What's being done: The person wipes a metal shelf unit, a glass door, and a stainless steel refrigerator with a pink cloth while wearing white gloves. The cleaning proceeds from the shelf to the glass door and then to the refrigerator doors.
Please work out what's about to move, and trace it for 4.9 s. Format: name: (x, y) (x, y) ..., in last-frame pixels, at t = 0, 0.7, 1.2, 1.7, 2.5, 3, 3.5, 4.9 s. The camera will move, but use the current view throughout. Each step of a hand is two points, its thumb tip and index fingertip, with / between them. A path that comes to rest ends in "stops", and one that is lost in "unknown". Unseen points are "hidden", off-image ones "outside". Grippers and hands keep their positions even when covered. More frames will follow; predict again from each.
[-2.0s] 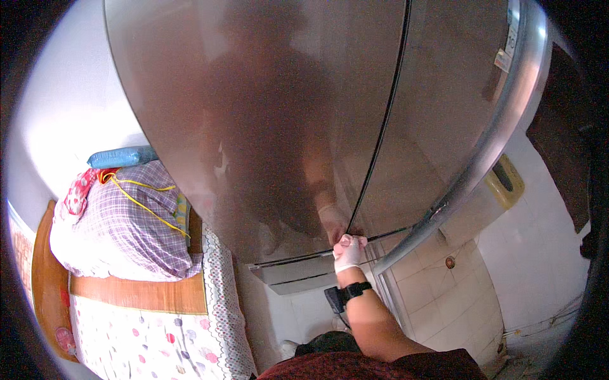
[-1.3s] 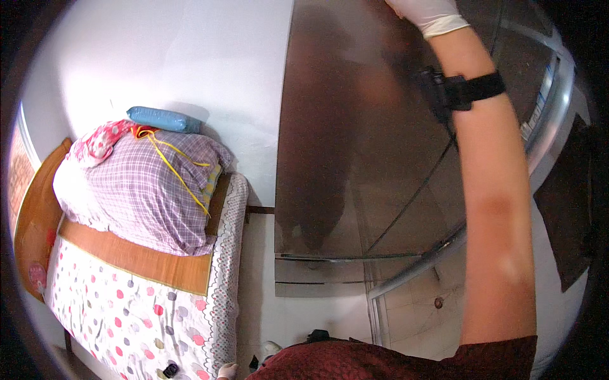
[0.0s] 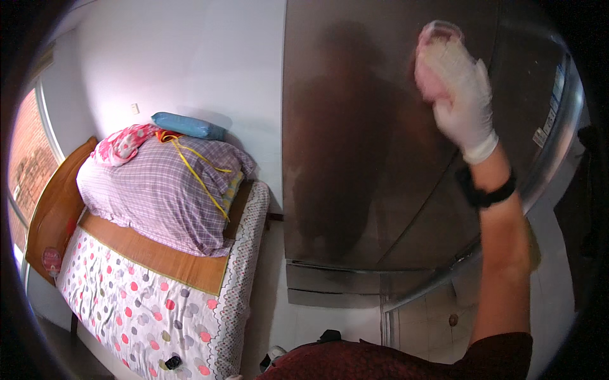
pink cloth: (434, 63) (320, 260) (397, 184) (409, 115) (294, 270) (333, 275) (408, 278) (365, 325)
left hand: (242, 371)/(242, 373) (241, 379)/outside (259, 362)/(254, 360) (253, 357)/(250, 354) outside/(254, 378) (254, 374)/(251, 372) (262, 349)/(258, 347) outside
right hand: (440, 86)/(422, 51) (329, 267)/(314, 256) (410, 205)/(394, 198) (412, 142)/(396, 110) (296, 286)/(289, 274) (333, 283)/(324, 269) (403, 277)/(407, 275) (365, 332)/(364, 328)

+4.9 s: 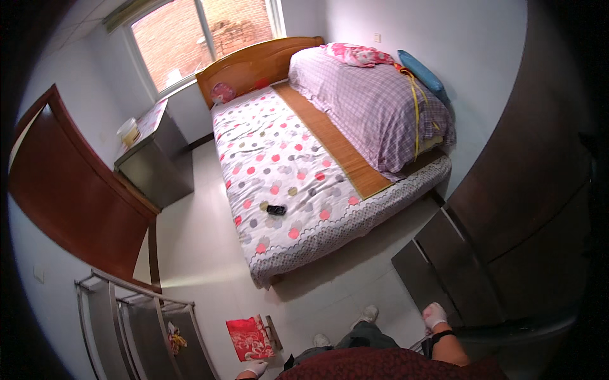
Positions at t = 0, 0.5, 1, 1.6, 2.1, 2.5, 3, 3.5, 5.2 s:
pink cloth: (430, 313) (415, 320) (364, 353) outside outside outside (388, 378) outside outside
left hand: (290, 361)/(289, 361) outside outside outside outside outside outside (241, 367)/(241, 365) (341, 347)/(338, 339)
right hand: (423, 318)/(426, 315) (408, 324)/(411, 324) (362, 349)/(361, 351) outside outside outside (386, 377)/(379, 376) outside outside

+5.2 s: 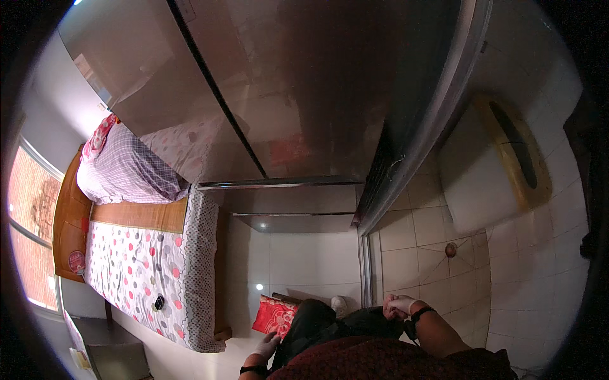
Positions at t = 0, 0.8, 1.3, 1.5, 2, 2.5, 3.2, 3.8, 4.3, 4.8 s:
pink cloth: (392, 307) (312, 313) (311, 333) (321, 306) (329, 258) (309, 249) (298, 208) (194, 175) (242, 183) (340, 185)
left hand: (279, 338)/(276, 333) (220, 300)/(225, 301) (220, 290)/(224, 292) (241, 274)/(244, 266) (253, 253)/(258, 244) (248, 267)/(250, 258) (263, 252)/(267, 243) (257, 251)/(258, 243) (253, 252)/(255, 242) (251, 257)/(253, 246)
right hand: (387, 309)/(390, 308) (310, 315)/(305, 317) (307, 339)/(305, 337) (316, 307)/(315, 307) (328, 259)/(322, 253) (308, 245)/(307, 240) (297, 206)/(300, 196) (195, 174)/(191, 172) (248, 185)/(232, 182) (338, 178)/(340, 168)

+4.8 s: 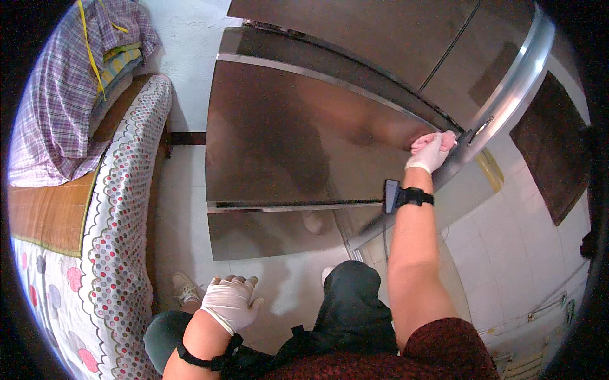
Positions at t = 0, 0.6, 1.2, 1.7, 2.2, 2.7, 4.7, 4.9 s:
pink cloth: (433, 143) (281, 122) (438, 164) (250, 125) (298, 177) (411, 187) (390, 201) (357, 210)
left hand: (260, 301)/(251, 279) (269, 288)/(259, 269) (265, 301)/(256, 281) (266, 295)/(256, 277) (274, 288)/(264, 272) (268, 295)/(257, 280) stops
right hand: (440, 131)/(436, 122) (284, 137)/(276, 116) (442, 155)/(437, 156) (244, 145)/(251, 110) (303, 188)/(293, 173) (405, 185)/(417, 179) (392, 189)/(380, 198) (368, 197)/(348, 203)

